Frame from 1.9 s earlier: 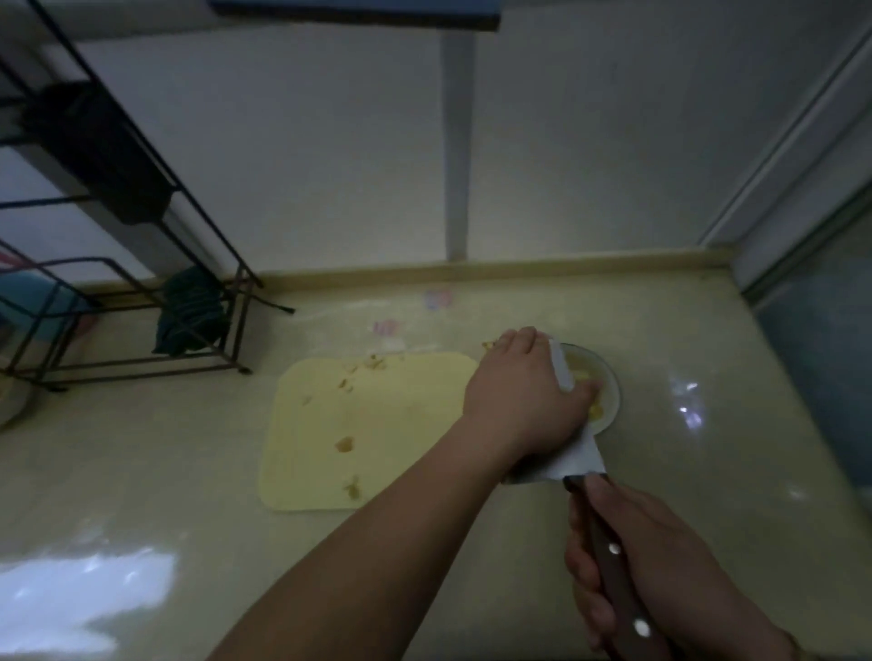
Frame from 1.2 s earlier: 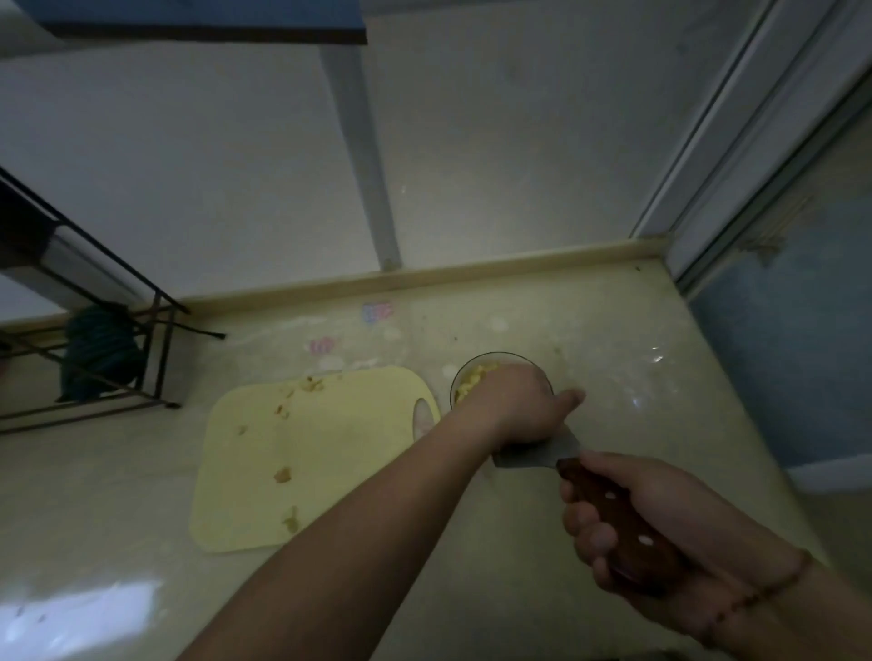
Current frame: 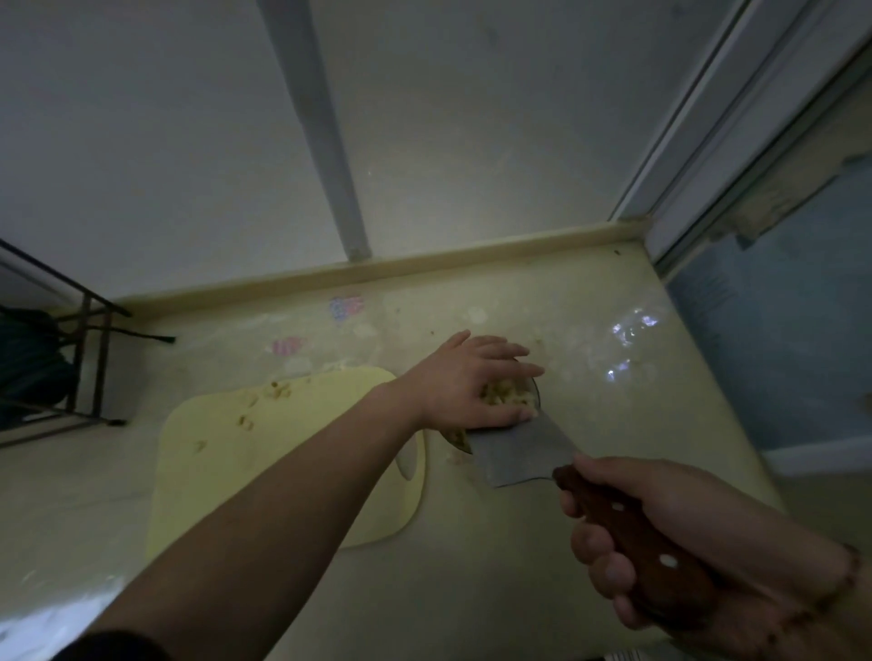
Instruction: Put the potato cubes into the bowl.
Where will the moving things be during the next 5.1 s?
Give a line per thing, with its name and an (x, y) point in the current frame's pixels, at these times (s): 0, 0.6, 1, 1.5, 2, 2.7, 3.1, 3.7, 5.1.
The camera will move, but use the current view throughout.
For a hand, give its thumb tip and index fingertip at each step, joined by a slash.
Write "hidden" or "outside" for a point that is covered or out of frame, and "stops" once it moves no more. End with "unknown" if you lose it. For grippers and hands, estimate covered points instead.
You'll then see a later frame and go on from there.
cleaver with wooden handle: (529, 452) hidden hidden hidden hidden hidden hidden hidden (296, 521)
small bunch of potato bits: (266, 399) (266, 399) (266, 399) (266, 399) (266, 399) (266, 399) (266, 399) hidden (281, 451)

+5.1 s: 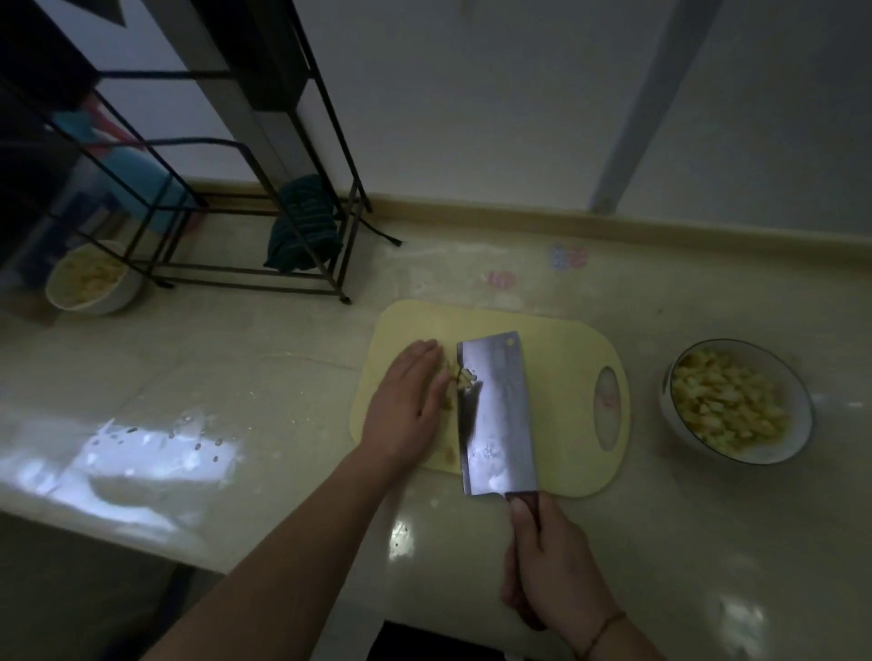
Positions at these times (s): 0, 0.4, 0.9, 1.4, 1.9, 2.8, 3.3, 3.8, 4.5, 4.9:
small bunch of potato bits: (463, 377) (466, 377) (470, 376) (474, 375) (473, 378) (478, 372) stops
left hand: (441, 372)/(435, 348) (463, 378)/(464, 355) (471, 369)/(479, 346) (444, 393)/(456, 367) (422, 421)/(431, 397) (412, 451)/(432, 440) (424, 419)/(424, 414) (419, 405)/(437, 394) (444, 401)/(430, 400) (466, 373)/(475, 373)
right hand: (518, 498)/(512, 519) (488, 499)/(485, 512) (488, 493)/(485, 523) (495, 500)/(492, 524) (504, 497)/(501, 523) (516, 489)/(516, 512) stops

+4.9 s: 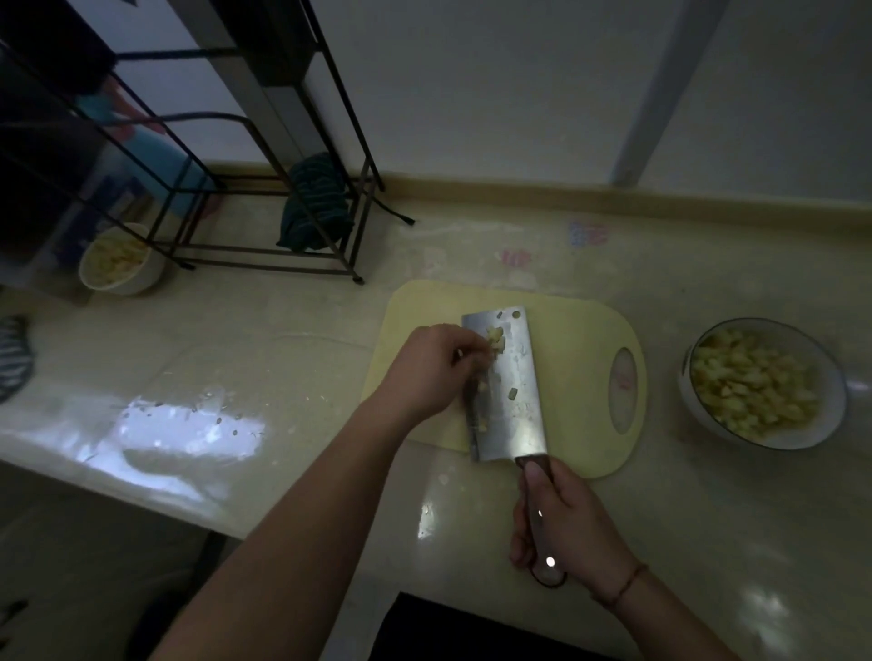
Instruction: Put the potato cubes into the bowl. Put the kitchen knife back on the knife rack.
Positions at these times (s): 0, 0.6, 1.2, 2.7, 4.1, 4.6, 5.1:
cleaver with wooden handle: (508, 410) (507, 410) (507, 411) outside outside outside outside
small bunch of potato bits: (493, 348) (489, 352) (489, 352) outside hidden hidden hidden
left hand: (476, 352)/(485, 353) (454, 352)/(459, 348) (438, 348)/(445, 344) outside (804, 361)/(778, 291) (783, 339)/(752, 293) (482, 340)/(479, 335)
right hand: (524, 469)/(523, 492) (525, 468)/(523, 491) (525, 468)/(521, 487) outside outside unknown

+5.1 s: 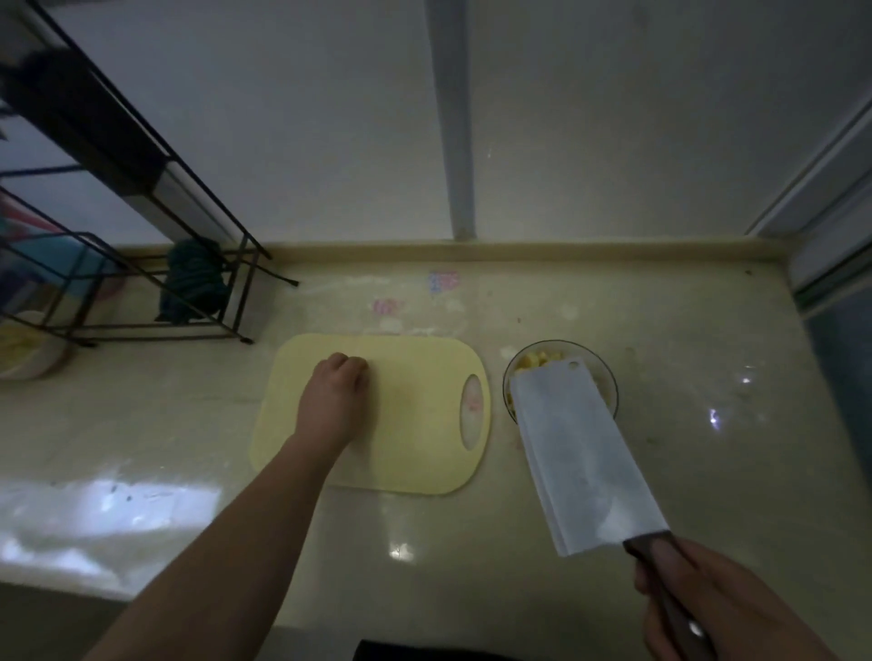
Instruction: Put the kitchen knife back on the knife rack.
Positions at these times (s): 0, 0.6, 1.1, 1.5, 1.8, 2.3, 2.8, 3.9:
cleaver with wooden handle: (593, 481) (702, 476) (562, 404) outside hidden outside outside outside
left hand: (356, 382)/(356, 377) (567, 414)/(569, 400) (520, 335)/(545, 300) outside unknown
right hand: (561, 506)/(572, 550) (743, 544)/(734, 594) (602, 445)/(633, 456) unknown

